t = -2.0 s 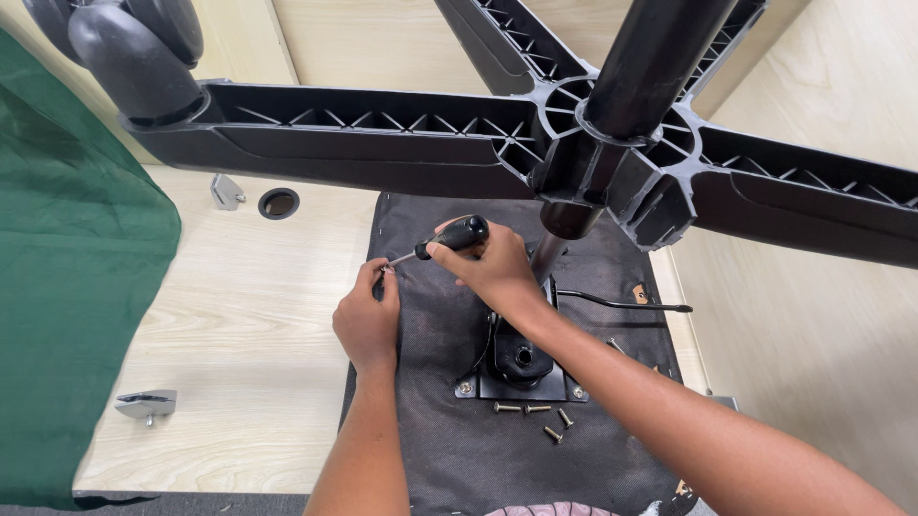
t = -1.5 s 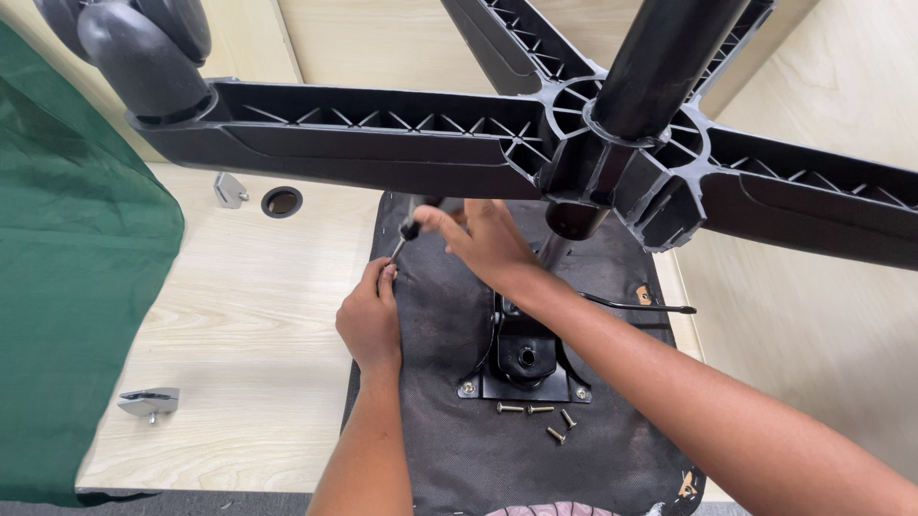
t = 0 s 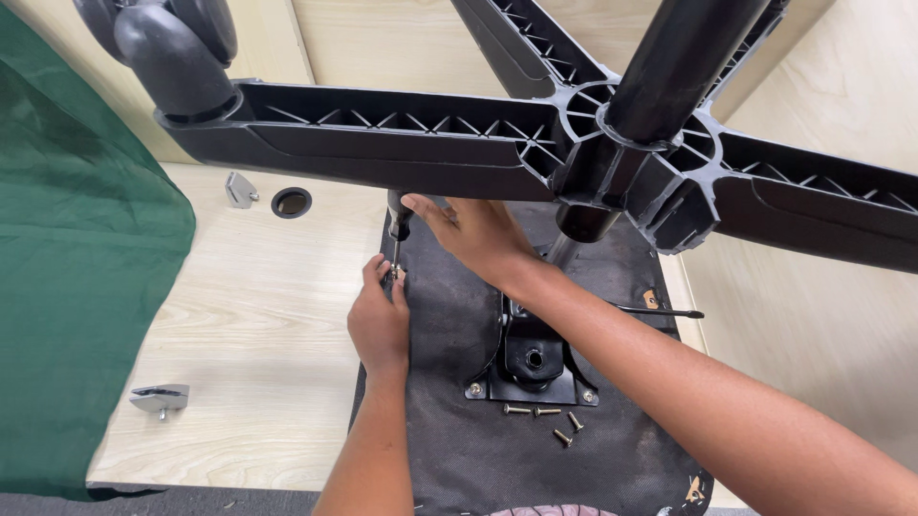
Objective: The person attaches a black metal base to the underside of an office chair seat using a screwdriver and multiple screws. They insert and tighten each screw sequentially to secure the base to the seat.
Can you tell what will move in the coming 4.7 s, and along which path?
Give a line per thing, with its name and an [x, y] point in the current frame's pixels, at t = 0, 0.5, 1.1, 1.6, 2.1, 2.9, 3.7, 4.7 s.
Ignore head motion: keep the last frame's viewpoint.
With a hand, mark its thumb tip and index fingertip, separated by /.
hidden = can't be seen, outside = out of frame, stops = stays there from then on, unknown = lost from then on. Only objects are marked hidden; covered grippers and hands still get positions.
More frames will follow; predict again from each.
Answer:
left hand: [396, 278]/[378, 258] [423, 307]/[393, 278] [422, 308]/[405, 281] stops

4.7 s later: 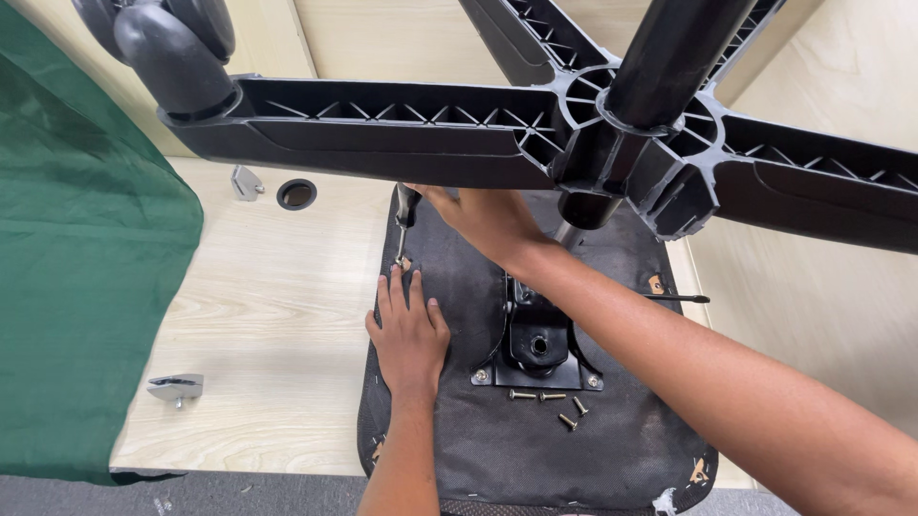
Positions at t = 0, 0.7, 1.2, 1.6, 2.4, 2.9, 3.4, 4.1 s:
right hand: [411, 182]/[413, 173] [402, 181]/[403, 178] [395, 192]/[401, 187] [393, 196]/[415, 189] [402, 187]/[415, 186] [398, 192]/[423, 193] [397, 192]/[418, 186] [393, 204]/[408, 180]

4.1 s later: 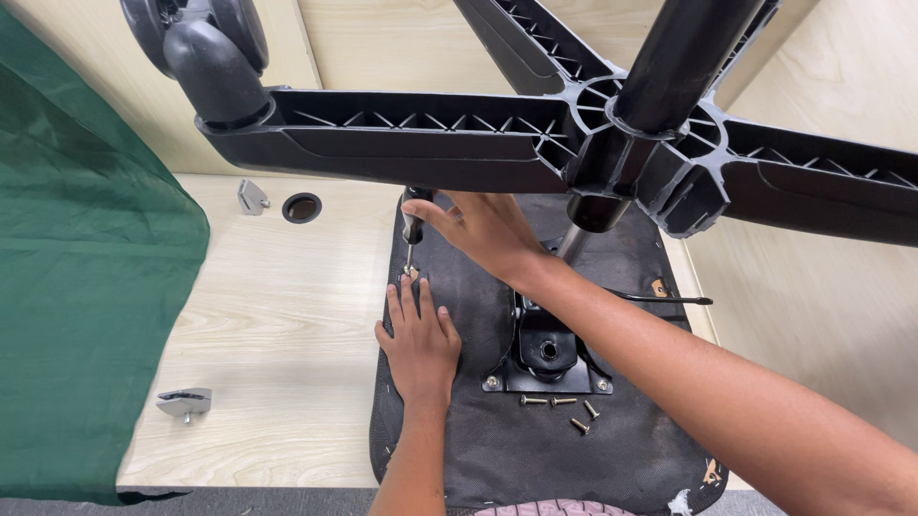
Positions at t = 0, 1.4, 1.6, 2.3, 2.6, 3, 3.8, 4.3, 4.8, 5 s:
right hand: [411, 213]/[423, 190] [408, 209]/[410, 188] [407, 213]/[416, 189] [406, 206]/[409, 185] [415, 210]/[407, 188] [412, 219]/[399, 189] [412, 205]/[411, 191] [417, 198]/[416, 191] stops

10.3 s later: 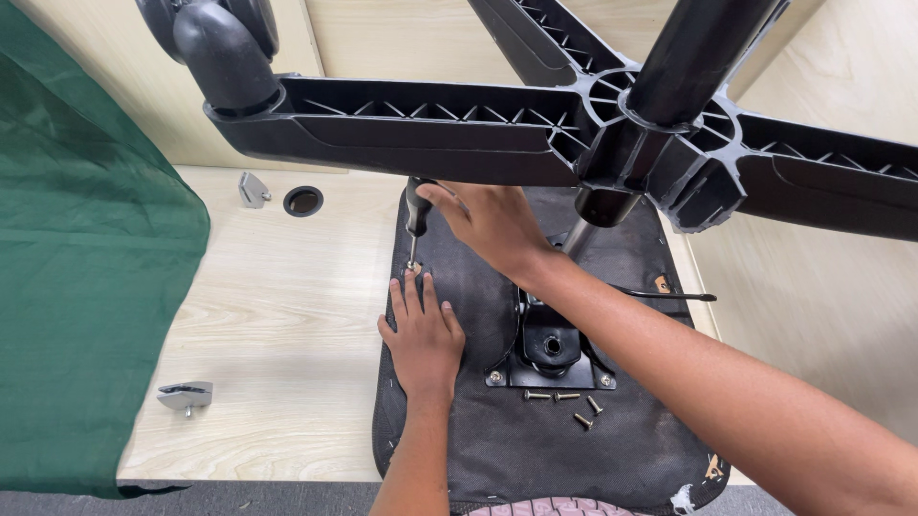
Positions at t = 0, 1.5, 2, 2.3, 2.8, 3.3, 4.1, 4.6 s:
right hand: [421, 194]/[425, 180] [425, 198]/[425, 182] [431, 203]/[436, 180] [430, 203]/[431, 182] [421, 203]/[436, 181] [428, 194]/[440, 193] [421, 201]/[426, 180] [419, 197]/[435, 184]

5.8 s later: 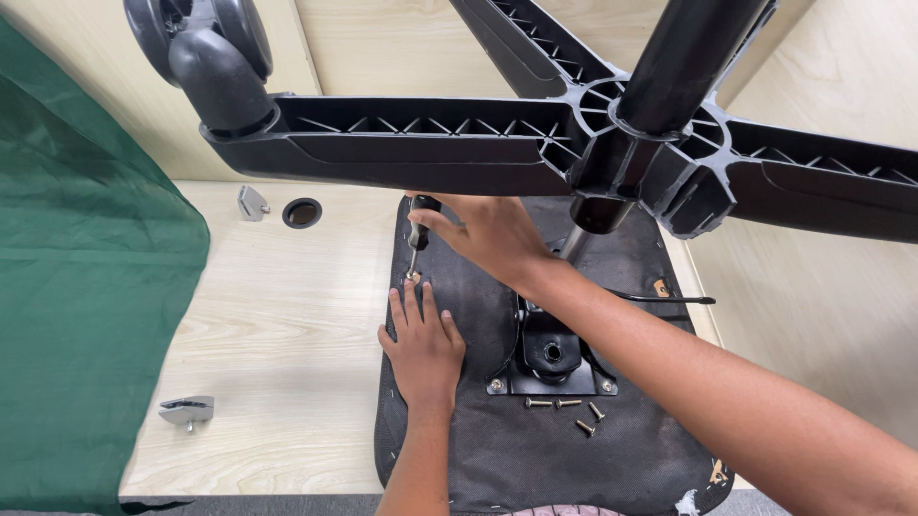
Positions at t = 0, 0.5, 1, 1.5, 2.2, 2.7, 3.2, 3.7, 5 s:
right hand: [413, 218]/[418, 190] [421, 219]/[422, 174] [423, 210]/[442, 201] [422, 213]/[437, 199] [426, 207]/[441, 202] [427, 199]/[440, 195] [427, 206]/[440, 198] [426, 208]/[436, 194] [417, 208]/[430, 197]

